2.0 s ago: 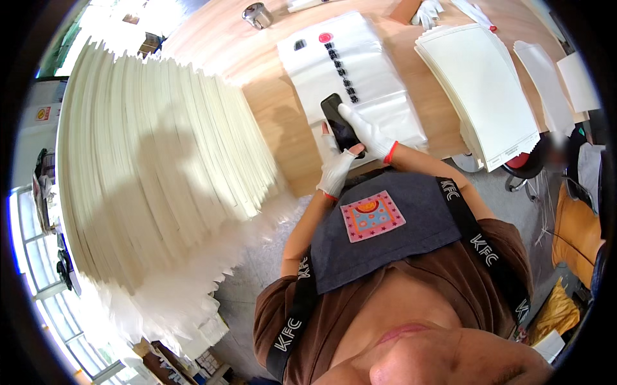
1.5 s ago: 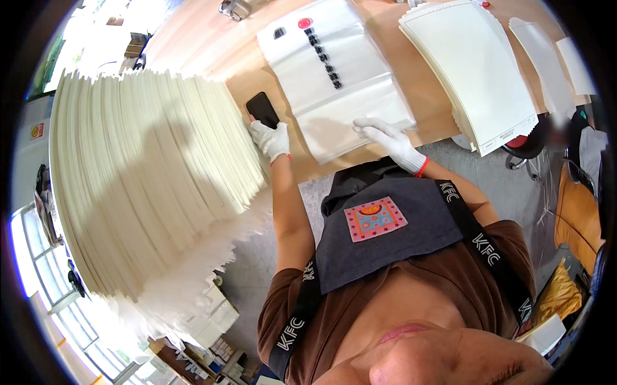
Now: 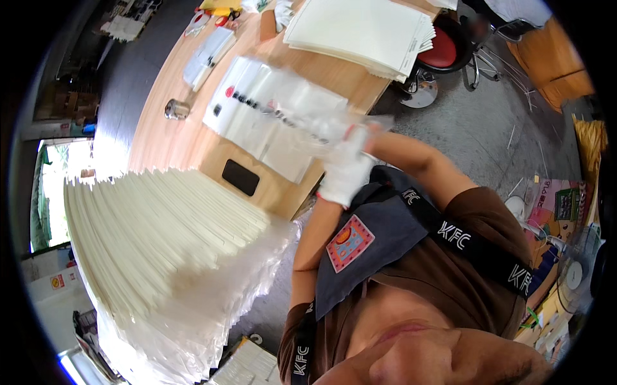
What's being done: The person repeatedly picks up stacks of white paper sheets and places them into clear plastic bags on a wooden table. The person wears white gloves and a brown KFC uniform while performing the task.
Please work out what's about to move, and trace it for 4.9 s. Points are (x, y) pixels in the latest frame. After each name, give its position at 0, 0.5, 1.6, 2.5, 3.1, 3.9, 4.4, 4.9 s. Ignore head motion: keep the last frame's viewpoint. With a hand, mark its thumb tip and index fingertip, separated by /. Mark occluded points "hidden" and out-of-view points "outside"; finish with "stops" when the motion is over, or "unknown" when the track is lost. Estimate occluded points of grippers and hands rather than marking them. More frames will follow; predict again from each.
clear printed plastic bag: (304, 120) (307, 106) (297, 125) (286, 126) (315, 147) (280, 137) (87, 313) hidden
stack of white paper sheets: (359, 29) (351, 28) (341, 84) (302, 127) (320, 146) (281, 120) (71, 300) hidden
left hand: (369, 143)/(367, 133) (356, 93)/(353, 88) (260, 109)/(259, 95) (345, 146)/(343, 134) (348, 225)/(345, 228) (302, 165)/(300, 170) outside (304, 221)/(293, 212)
right hand: (324, 148)/(318, 139) (408, 73)/(398, 63) (400, 116)/(399, 108) (354, 130)/(347, 110) (409, 159)/(415, 157) (350, 131)/(339, 136) (90, 270)/(114, 271) (277, 134)/(289, 148)

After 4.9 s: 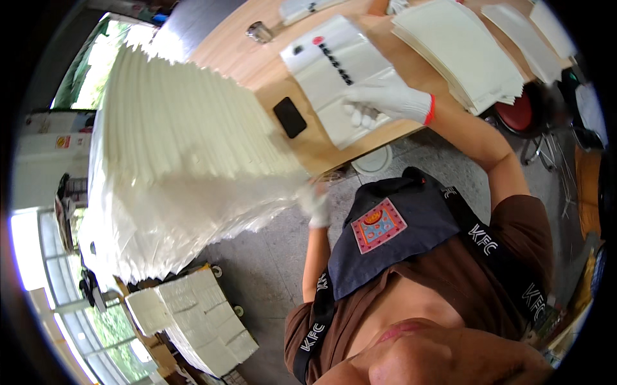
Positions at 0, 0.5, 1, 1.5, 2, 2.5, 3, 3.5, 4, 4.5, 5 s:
clear printed plastic bag: (342, 80) (352, 80) (355, 77) (395, 73) (389, 75) (384, 83) (363, 95) (324, 101) (354, 77) (355, 103) (361, 107)
stack of white paper sheets: (460, 50) (460, 50) (460, 50) (460, 50) (463, 48) (457, 87) (455, 77) (377, 110) (366, 84) (366, 121) (362, 105)
left hand: (323, 187)/(318, 174) (363, 104)/(360, 106) (322, 72)/(324, 67) (429, 132)/(437, 123) (414, 100)/(416, 97) (420, 98)/(424, 98) (445, 150)/(437, 107) (391, 120)/(392, 93) (423, 113)/(430, 106) (351, 180)/(349, 179) (352, 197)/(349, 195)
right hand: (348, 97)/(350, 115) (405, 137)/(400, 147) (384, 102)/(391, 104) (380, 116)/(380, 109) (476, 109)/(473, 96) (451, 144)/(453, 123) (442, 118)/(443, 112) (427, 131)/(429, 127) (390, 114)/(392, 103) (430, 141)/(433, 138) (442, 169)/(448, 172)

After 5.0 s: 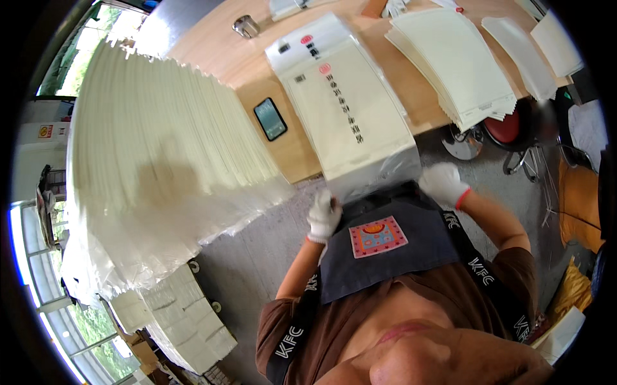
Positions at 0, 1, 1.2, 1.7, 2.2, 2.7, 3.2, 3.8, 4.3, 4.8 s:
clear printed plastic bag: (350, 120) (45, 180) (61, 187) hidden hidden hidden hidden hidden hidden hidden
stack of white paper sheets: (349, 112) (40, 144) (61, 154) hidden hidden hidden hidden hidden hidden hidden
clear printed plastic bag: hidden (329, 100) (329, 100) (329, 100) (337, 87) (334, 88) (364, 82) (376, 94) (377, 96) (368, 87)
stack of white paper sheets: hidden hidden hidden (454, 62) (454, 62) (454, 62) (454, 62) (454, 62) (458, 60) (401, 102)
right hand: (426, 180)/(432, 183) (103, 71)/(126, 84) (62, 157)/(89, 150) (347, 98)/(348, 114) (390, 144)/(385, 154) (348, 105)/(347, 113) (359, 100)/(354, 90) (442, 136)/(437, 123) (457, 117)/(456, 112) (439, 134)/(432, 119)

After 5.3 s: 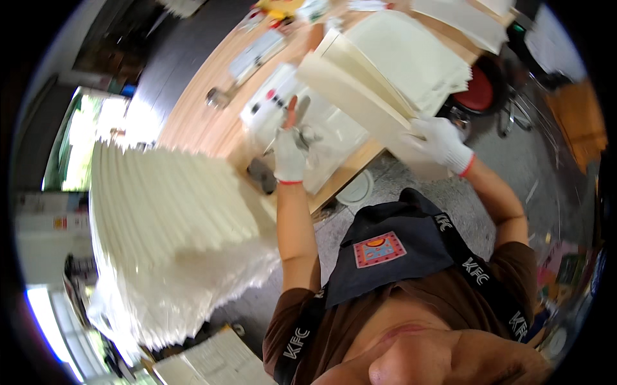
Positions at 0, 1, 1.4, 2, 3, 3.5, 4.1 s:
clear printed plastic bag: (308, 144) (279, 130) (292, 150) (314, 166) (318, 150) (320, 148) (298, 148)
stack of white paper sheets: (371, 101) (357, 133) (341, 144) (347, 160) (338, 146) (340, 145) (326, 144)
left hand: (299, 115)/(298, 99) (358, 157)/(362, 145) (360, 155)/(361, 147) (345, 223)/(340, 225) (353, 240)/(348, 239) (354, 215)/(356, 216) (330, 191)/(328, 192)
right hand: (407, 138)/(412, 133) (371, 132)/(365, 130) (368, 167)/(358, 150) (416, 170)/(418, 162) (401, 161)/(403, 170) (402, 164)/(406, 172) (400, 161)/(399, 168)

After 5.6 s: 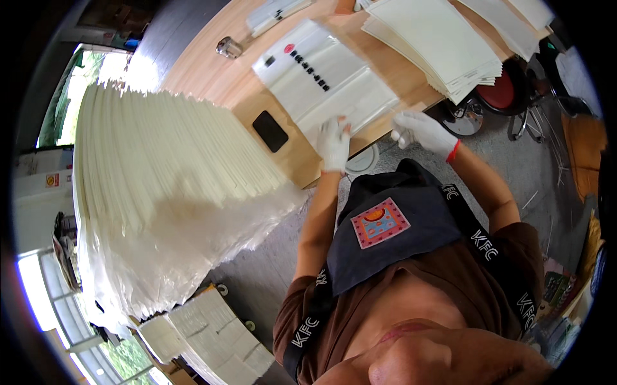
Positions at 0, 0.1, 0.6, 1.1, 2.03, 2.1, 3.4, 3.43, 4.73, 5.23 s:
clear printed plastic bag: (326, 87) (326, 87) (324, 85) (332, 79) (337, 87) (338, 84) (327, 69) (328, 70) (345, 108) (353, 127)
stack of white paper sheets: (434, 40) (434, 40) (434, 40) (434, 40) (439, 71) (437, 78) (425, 92) (420, 88) (351, 113) (352, 124)
left hand: (348, 130)/(342, 125) (349, 113)/(344, 110) (331, 86)/(328, 89) (387, 97)/(393, 85) (410, 88)/(414, 87) (406, 91)/(411, 90) (299, 49)/(307, 37) (301, 48)/(309, 36) (385, 161)/(388, 156) (349, 199)/(344, 200)
right hand: (396, 117)/(394, 127) (403, 128)/(399, 137) (344, 91)/(344, 100) (357, 94)/(357, 88) (434, 123)/(434, 111) (431, 133)/(433, 117) (453, 123)/(452, 119) (452, 126)/(452, 122) (415, 127)/(415, 115) (424, 163)/(431, 164)

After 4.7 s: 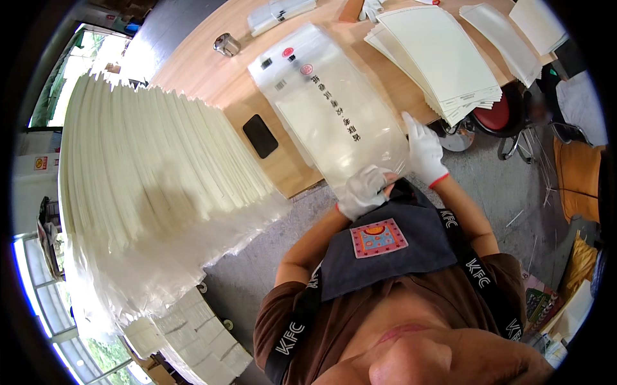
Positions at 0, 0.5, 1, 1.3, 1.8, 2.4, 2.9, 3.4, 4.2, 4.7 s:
clear printed plastic bag: (342, 120) (348, 140) (342, 128) (284, 119) (66, 192) hidden hidden hidden hidden hidden
stack of white paper sheets: (347, 125) (347, 137) (343, 120) (266, 114) (62, 166) hidden hidden hidden hidden hidden
clear printed plastic bag: hidden hidden hidden (323, 98) (323, 98) (323, 98) (330, 94) (324, 88) (348, 86) (348, 82)
stack of white paper sheets: hidden hidden hidden hidden hidden (439, 62) (439, 62) (439, 62) (440, 56) (420, 113)
left hand: (375, 177)/(379, 173) (336, 211)/(331, 212) (320, 185)/(321, 184) (292, 204)/(280, 205) (83, 300)/(79, 295) (334, 138)/(330, 134) (331, 104)/(329, 110) (355, 92)/(360, 84) (395, 107)/(397, 103) (384, 119)/(389, 116)
right hand: (409, 146)/(411, 133) (414, 182)/(421, 183) (401, 150)/(399, 155) (348, 147)/(329, 147) (60, 172)/(84, 173) (388, 131)/(385, 141) (344, 111)/(342, 120) (358, 102)/(357, 103) (446, 107)/(443, 98) (450, 136)/(446, 125)

